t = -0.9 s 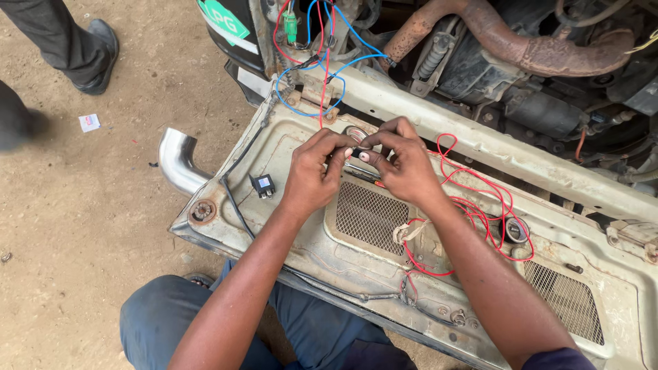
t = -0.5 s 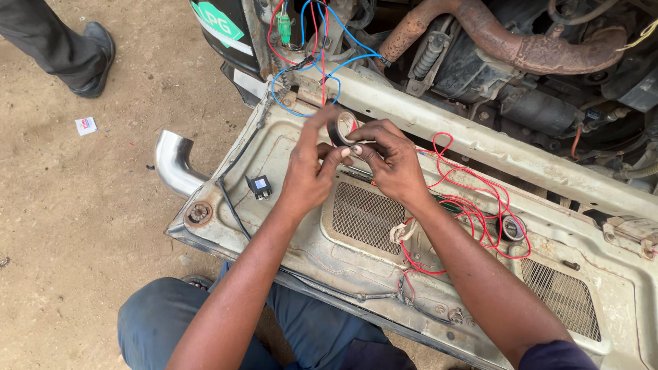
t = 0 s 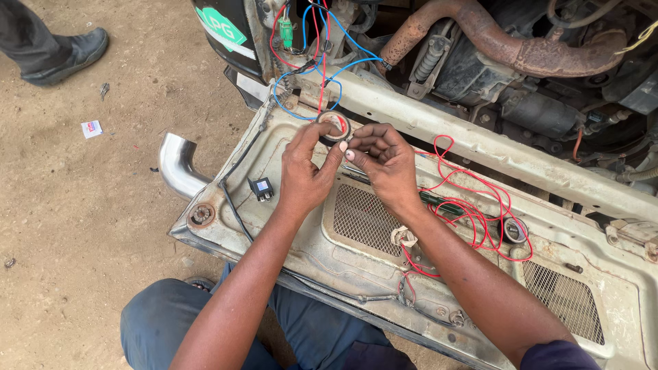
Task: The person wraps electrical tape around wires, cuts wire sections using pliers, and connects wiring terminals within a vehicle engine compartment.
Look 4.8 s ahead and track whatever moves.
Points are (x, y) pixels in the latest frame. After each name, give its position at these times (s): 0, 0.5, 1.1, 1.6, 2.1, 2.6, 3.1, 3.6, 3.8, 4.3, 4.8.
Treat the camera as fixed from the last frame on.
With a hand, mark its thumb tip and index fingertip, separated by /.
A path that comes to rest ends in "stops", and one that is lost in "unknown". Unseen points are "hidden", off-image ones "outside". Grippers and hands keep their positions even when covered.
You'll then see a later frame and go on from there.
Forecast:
black electrical tape roll: (333, 128) (327, 136) (337, 142) (359, 160) (348, 165) (369, 159) (368, 160) (370, 158) (365, 147) (337, 126) (336, 136)
red wire with taped end: (321, 101) (326, 102) (332, 97) (329, 102) (314, 109) (319, 106) (313, 109) (331, 114) (332, 116) (329, 92) (323, 99)
left hand: (343, 145)/(336, 130) (340, 148)/(332, 136) (358, 156)/(337, 122) (339, 149)/(354, 137) (328, 156)/(344, 134) (349, 155)/(354, 142) (346, 157)/(349, 145) (348, 162)/(351, 152) (356, 169)/(359, 162) (342, 149)/(328, 106) (348, 155)/(320, 123)
right hand: (349, 155)/(358, 133) (343, 157)/(351, 125) (361, 146)/(387, 134) (364, 149)/(388, 136) (370, 152)/(371, 137) (371, 148)/(365, 138) (370, 150)/(370, 142) (374, 148)/(373, 144) (370, 144)/(369, 136) (360, 141)/(366, 129) (355, 149)/(378, 139)

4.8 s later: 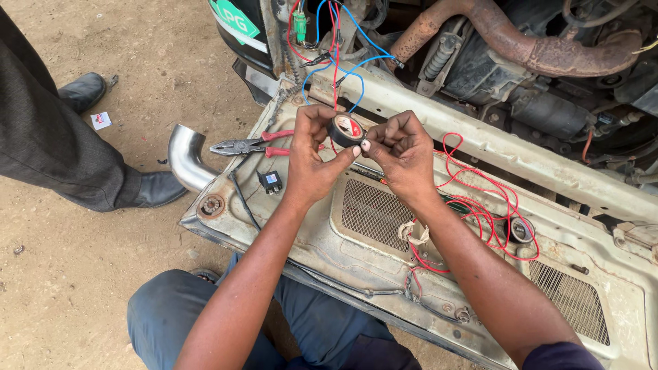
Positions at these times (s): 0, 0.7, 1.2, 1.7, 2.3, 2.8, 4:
black electrical tape roll: (347, 129) (363, 161) (366, 172) (368, 142) (370, 130) (352, 178) (320, 166)
red wire with taped end: (335, 92) (329, 98) (335, 104) (330, 96) (308, 96) (297, 68) (331, 100)
left hand: (358, 149)/(332, 116) (354, 146)/(357, 130) (359, 158)/(361, 147) (349, 135)/(352, 129) (350, 125)/(350, 124) (294, 97)/(289, 88) (284, 107)/(281, 110)
right hand: (365, 143)/(388, 134) (378, 140)/(393, 140) (370, 149)/(379, 143) (364, 159)/(371, 139) (361, 142)/(369, 132) (347, 192)/(348, 170) (516, 161)/(525, 148)

